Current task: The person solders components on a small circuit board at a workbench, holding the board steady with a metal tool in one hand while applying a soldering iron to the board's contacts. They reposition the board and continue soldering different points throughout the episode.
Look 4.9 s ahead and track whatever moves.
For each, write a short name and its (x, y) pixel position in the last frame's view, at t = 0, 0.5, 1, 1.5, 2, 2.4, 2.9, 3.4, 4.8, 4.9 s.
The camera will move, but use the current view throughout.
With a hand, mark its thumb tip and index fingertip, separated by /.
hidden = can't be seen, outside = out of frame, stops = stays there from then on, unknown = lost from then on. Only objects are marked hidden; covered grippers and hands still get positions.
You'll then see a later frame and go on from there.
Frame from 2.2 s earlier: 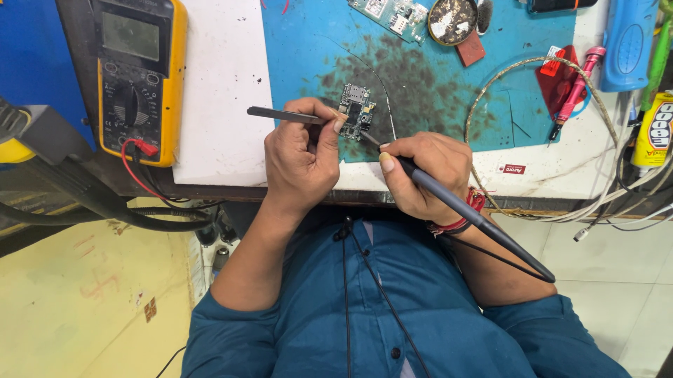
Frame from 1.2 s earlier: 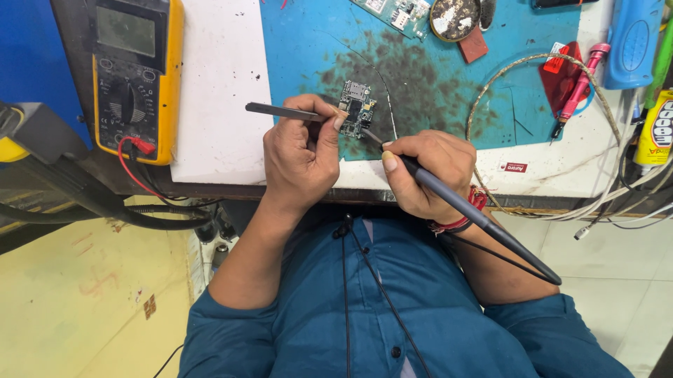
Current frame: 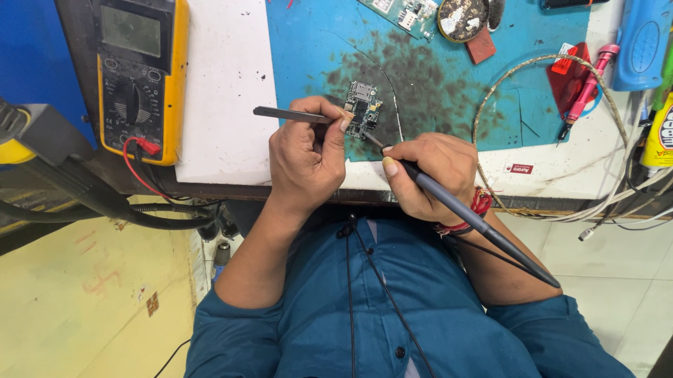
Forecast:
grey soldering iron: (448, 198) (433, 176) (457, 191) stops
right hand: (389, 157)/(393, 152) (392, 146)/(408, 132) (399, 148)/(403, 145) (394, 148)/(400, 147) stops

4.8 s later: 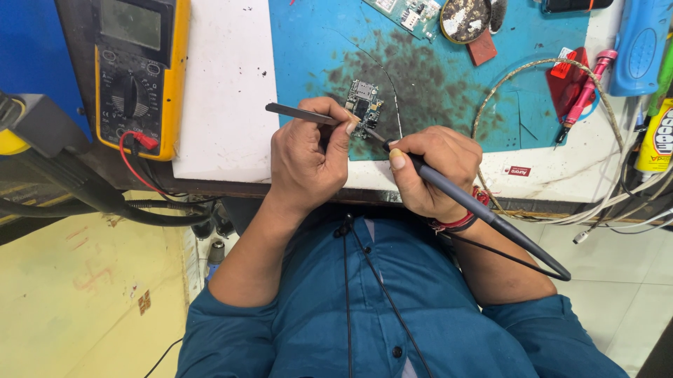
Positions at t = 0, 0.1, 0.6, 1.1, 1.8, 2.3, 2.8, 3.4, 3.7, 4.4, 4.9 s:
grey soldering iron: (452, 190) (452, 190) (452, 191) (452, 191) (461, 190) (455, 189) (453, 189) (385, 158) (383, 162) (422, 149) (462, 188)
metal tweezers: (309, 116) (309, 115) (308, 115) (308, 115) (307, 114) (307, 114) (307, 114) (253, 120) (249, 124) (265, 117) (283, 101)
left hand: (353, 118)/(342, 114) (354, 118)/(343, 114) (354, 118)/(344, 114) (353, 119)/(343, 114) (352, 116)/(342, 112) (352, 115)/(342, 113) (351, 116)/(341, 112) (297, 113)/(276, 103) (294, 115)/(273, 107) (312, 111)/(293, 101) (329, 105)/(317, 96)
right hand: (395, 150)/(401, 149) (395, 148)/(401, 149) (395, 149)/(401, 148) (396, 149)/(402, 148) (402, 148)/(409, 150) (397, 149)/(405, 148) (398, 149)/(404, 150) (379, 142)/(357, 114) (375, 145)/(357, 115) (393, 127)/(418, 97) (403, 149)/(411, 144)

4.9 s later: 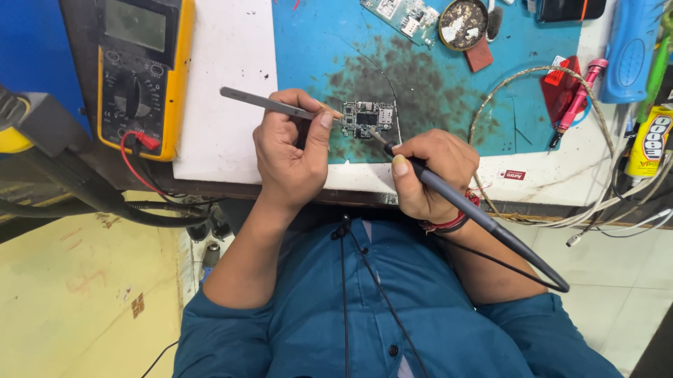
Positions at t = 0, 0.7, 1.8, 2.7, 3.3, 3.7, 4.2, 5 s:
grey soldering iron: (452, 195) (459, 193) (456, 191) (449, 189) (447, 188) stops
metal tweezers: (282, 107) (295, 109) (302, 110) (302, 112) (302, 111) (301, 109) (299, 113) (304, 117)
left hand: (326, 112)/(315, 103) (336, 114)/(326, 108) (342, 115)/(332, 110) (344, 116)/(334, 111) (345, 115)/(335, 111) (343, 115)/(333, 110) (342, 117)/(330, 112) (349, 118)/(339, 114)
right hand: (396, 156)/(404, 152) (396, 151)/(406, 151) (394, 151)/(405, 149) (392, 146)/(400, 146) stops

